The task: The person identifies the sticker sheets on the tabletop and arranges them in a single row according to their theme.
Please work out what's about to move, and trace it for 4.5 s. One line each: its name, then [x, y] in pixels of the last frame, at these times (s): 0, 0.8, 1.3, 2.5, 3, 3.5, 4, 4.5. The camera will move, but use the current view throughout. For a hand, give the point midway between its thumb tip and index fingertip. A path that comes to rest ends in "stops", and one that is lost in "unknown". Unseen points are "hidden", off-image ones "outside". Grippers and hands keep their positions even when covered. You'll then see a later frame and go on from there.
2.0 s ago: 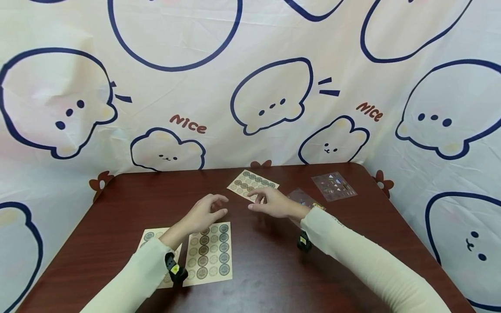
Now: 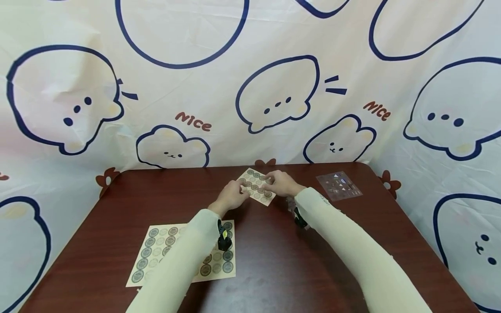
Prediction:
cream sheet of round stickers: [258, 186] [257, 188] [252, 189] [250, 195] stops
left hand: [243, 189] [242, 189] [242, 188] [233, 197] stops
right hand: [257, 183] [265, 186] [260, 189] [253, 196] stops

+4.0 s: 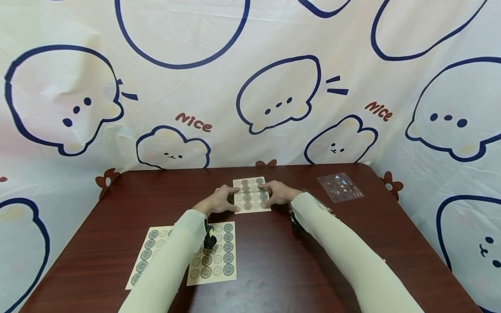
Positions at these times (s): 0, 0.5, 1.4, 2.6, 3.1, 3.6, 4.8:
cream sheet of round stickers: [251, 195] [252, 195] [251, 194] [251, 194] [252, 193] [252, 195] [254, 208]
right hand: [255, 196] [255, 195] [257, 194] [257, 191] [258, 189] [258, 190] [262, 204]

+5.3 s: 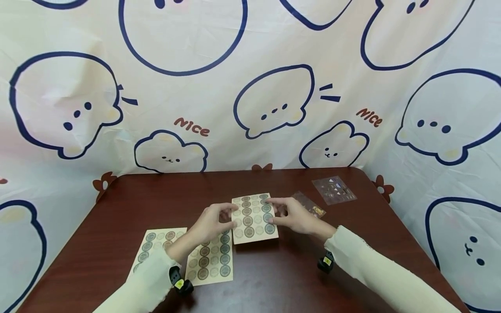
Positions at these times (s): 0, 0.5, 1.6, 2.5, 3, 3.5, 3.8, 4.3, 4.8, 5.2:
cream sheet of round stickers: [254, 217] [258, 224] [262, 241] [260, 250] stops
left hand: [232, 217] [236, 223] [241, 239] [239, 250] stops
right hand: [260, 210] [265, 218] [270, 235] [268, 247] stops

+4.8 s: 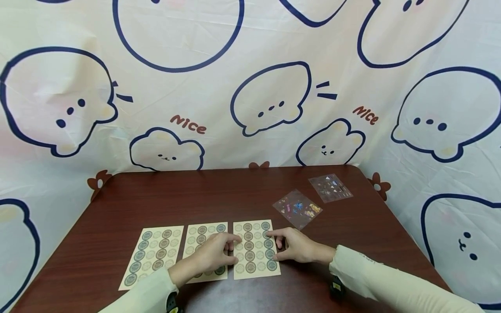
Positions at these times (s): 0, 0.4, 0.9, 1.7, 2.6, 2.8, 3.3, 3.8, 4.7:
clear sheet of colorful stickers: [297, 209] [297, 209] [297, 209] [297, 209] [297, 209] [297, 209] [298, 209] [296, 208] [285, 205]
left hand: [235, 251] [235, 251] [235, 247] [242, 227] [258, 217] [263, 216] [278, 211] [283, 212] [272, 208]
right hand: [263, 246] [263, 247] [263, 245] [275, 225] [291, 205] [294, 202] [297, 200] [295, 202] [291, 206]

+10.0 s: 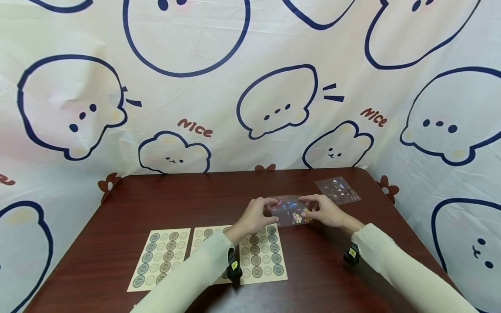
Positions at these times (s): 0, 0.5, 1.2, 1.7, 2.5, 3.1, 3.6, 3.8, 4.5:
clear sheet of colorful stickers: [291, 210] [292, 214] [295, 219] [299, 224] [305, 232] [307, 239] [309, 244] stops
left hand: [274, 210] [275, 214] [279, 220] [282, 225] [288, 235] [289, 243] [291, 248] [291, 250] [290, 252]
right hand: [295, 207] [297, 211] [302, 214] [306, 220] [311, 229] [314, 234] [316, 239] [316, 241] [315, 245]

